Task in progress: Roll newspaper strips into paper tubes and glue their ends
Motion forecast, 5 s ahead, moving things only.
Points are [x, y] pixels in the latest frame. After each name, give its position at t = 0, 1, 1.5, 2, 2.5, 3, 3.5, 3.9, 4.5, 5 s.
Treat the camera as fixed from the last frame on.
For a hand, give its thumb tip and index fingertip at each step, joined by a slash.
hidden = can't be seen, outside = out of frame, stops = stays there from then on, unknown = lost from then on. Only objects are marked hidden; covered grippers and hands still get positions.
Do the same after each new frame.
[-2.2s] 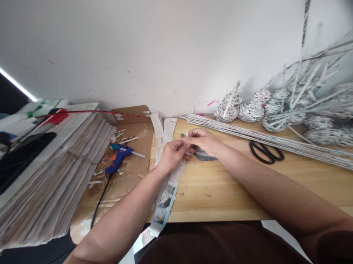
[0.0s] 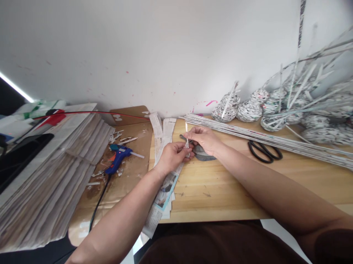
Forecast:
left hand: [195, 149]/[193, 152] [195, 150]/[194, 150] [193, 147]/[192, 145] [192, 145]/[191, 143] [193, 146]/[192, 144] [195, 149]/[195, 146] [195, 150]/[195, 148] [195, 150]/[196, 148] [197, 150]/[197, 151] [196, 151]/[197, 151]
right hand: [184, 134]/[190, 137] [185, 136]/[190, 139] [188, 132]/[188, 135] [192, 137]/[194, 132] [190, 130]/[195, 135] [185, 137]/[180, 140] [185, 136]/[189, 139] stops

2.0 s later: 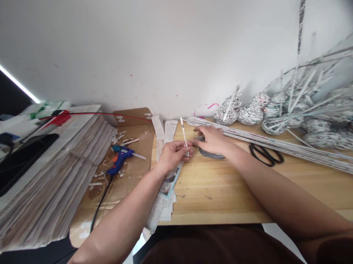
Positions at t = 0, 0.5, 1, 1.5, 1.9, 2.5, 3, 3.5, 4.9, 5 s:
left hand: [193, 147]/[192, 145] [194, 149]/[194, 146] [196, 151]/[197, 148] [196, 152]/[196, 150] [197, 152]/[197, 150] [198, 153]/[198, 153] [198, 153]/[198, 153] [199, 158]/[201, 158] stops
right hand: [193, 140]/[195, 134] [191, 132]/[196, 137] [187, 139]/[181, 142] [187, 138]/[190, 141] [187, 136]/[188, 140] [188, 135]/[191, 138] [188, 137]/[190, 140] [199, 121]/[196, 124] [191, 130]/[190, 133] [197, 122]/[192, 125]

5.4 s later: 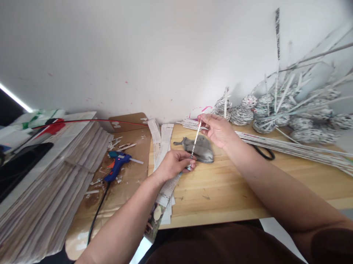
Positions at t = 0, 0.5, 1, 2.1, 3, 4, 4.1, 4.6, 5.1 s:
newspaper strip: [169, 186] [169, 186] [169, 186] [169, 185] [168, 186] [165, 185] [163, 190] [167, 173] [164, 183]
left hand: [196, 161]/[197, 161] [195, 161]/[195, 162] [194, 159]/[195, 161] [195, 159]/[196, 160] [195, 159]/[195, 161] [189, 154]/[186, 156] [186, 157]/[183, 159] [172, 173]/[167, 173] [158, 200]/[156, 198]
right hand: [201, 115]/[201, 118] [202, 114]/[203, 116] [201, 114]/[197, 119] [199, 118]/[193, 121] [199, 116]/[199, 121] [185, 145]/[184, 140] [185, 144]/[183, 139] [174, 164]/[176, 157] [181, 152]/[180, 144]

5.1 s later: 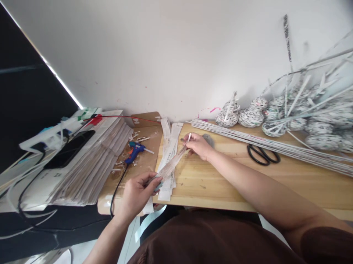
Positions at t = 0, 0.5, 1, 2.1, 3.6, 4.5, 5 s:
newspaper strip: [168, 169] [160, 176] [158, 179] [168, 172] stops
left hand: [161, 179]/[161, 180] [148, 189]/[148, 190] [152, 175]/[152, 160] [188, 142]/[188, 141] [184, 140]/[183, 143] [186, 143]/[187, 146] [187, 144]/[189, 147]
right hand: [185, 146]/[184, 140] [177, 155]/[176, 148] [178, 155]/[173, 145] [183, 139]/[185, 145] [190, 139]/[188, 134] [182, 139]/[182, 143] [183, 138]/[184, 143]

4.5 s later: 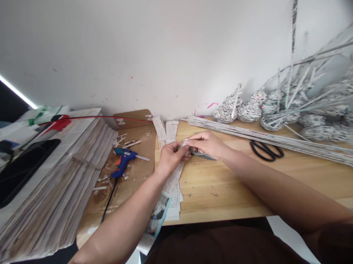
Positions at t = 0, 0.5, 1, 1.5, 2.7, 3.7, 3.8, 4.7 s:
newspaper strip: [171, 185] [173, 184] [173, 185] [173, 184] [174, 184] [178, 183] stops
left hand: [191, 145]/[190, 149] [192, 147]/[193, 149] [195, 150]/[193, 150] [193, 147]/[192, 149] [194, 149]/[194, 150] [195, 150]/[196, 152] stops

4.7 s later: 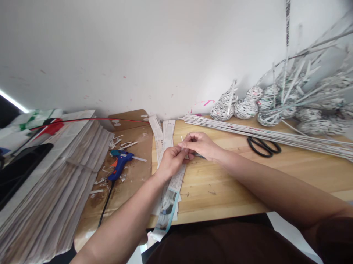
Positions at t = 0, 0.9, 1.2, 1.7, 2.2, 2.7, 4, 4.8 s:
right hand: [179, 144]/[186, 146] [182, 140]/[186, 145] [182, 141]/[189, 144] [183, 143]/[187, 147] [183, 141]/[186, 144] [184, 138]/[189, 142] [184, 143]/[184, 146] [185, 138]/[190, 142]

